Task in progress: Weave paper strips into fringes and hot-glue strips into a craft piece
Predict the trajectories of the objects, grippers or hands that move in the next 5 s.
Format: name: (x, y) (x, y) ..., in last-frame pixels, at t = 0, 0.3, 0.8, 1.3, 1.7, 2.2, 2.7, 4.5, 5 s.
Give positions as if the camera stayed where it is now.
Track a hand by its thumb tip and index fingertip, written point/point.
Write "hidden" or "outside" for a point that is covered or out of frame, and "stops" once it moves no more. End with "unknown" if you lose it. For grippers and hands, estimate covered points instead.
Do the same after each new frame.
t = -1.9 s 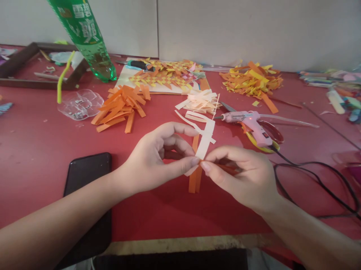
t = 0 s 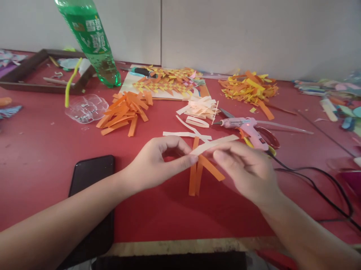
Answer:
pink hot glue gun: (247, 128) (248, 128) (281, 107) (244, 154) (227, 160) (225, 163) (226, 162) hidden (257, 133)
cream paper strip: (214, 143) (201, 130) (195, 128) (188, 122) (191, 126) (190, 130) (191, 131) (182, 116) (184, 115)
orange paper strip: (212, 168) (196, 152) (190, 155) (187, 146) (189, 150) (189, 153) (188, 153) (182, 142) (182, 141)
left hand: (200, 158)/(189, 162) (191, 141)/(183, 146) (184, 136)/(178, 143) (182, 131)/(176, 138) (183, 136)/(177, 139) (182, 140)/(176, 143) (179, 142)/(176, 144) (173, 126)/(168, 130) (174, 124)/(169, 128)
right hand: (214, 149)/(209, 152) (248, 135)/(254, 141) (254, 125)/(266, 121) (222, 155)/(215, 154) (222, 159)/(213, 157) (223, 161)/(223, 168) (225, 160)/(235, 170) unknown

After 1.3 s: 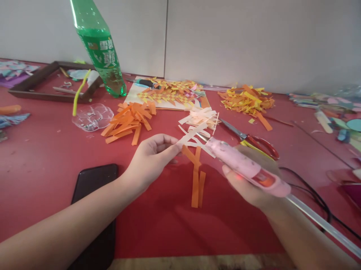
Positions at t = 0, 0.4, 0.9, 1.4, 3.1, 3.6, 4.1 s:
pink hot glue gun: (246, 167) (231, 172) (229, 175) (229, 174) hidden (259, 145) (259, 145)
cream paper strip: (192, 133) (194, 137) (193, 141) (194, 142) (186, 128) (188, 127) (191, 128)
orange paper strip: (191, 157) (193, 161) (192, 164) (192, 164) (186, 152) (186, 152) (188, 155)
orange paper strip: (195, 190) (195, 190) (195, 190) (195, 190) (195, 190) (195, 190) (201, 182)
left hand: (186, 142)/(180, 148) (187, 147)/(181, 149) (185, 150)/(180, 153) (182, 152)/(179, 154) (177, 137)/(172, 140) (179, 135)/(173, 139) (181, 138)/(175, 139)
right hand: (225, 166)/(217, 165) (224, 170)/(216, 168) (226, 172)/(227, 180) (228, 171)/(238, 182) unknown

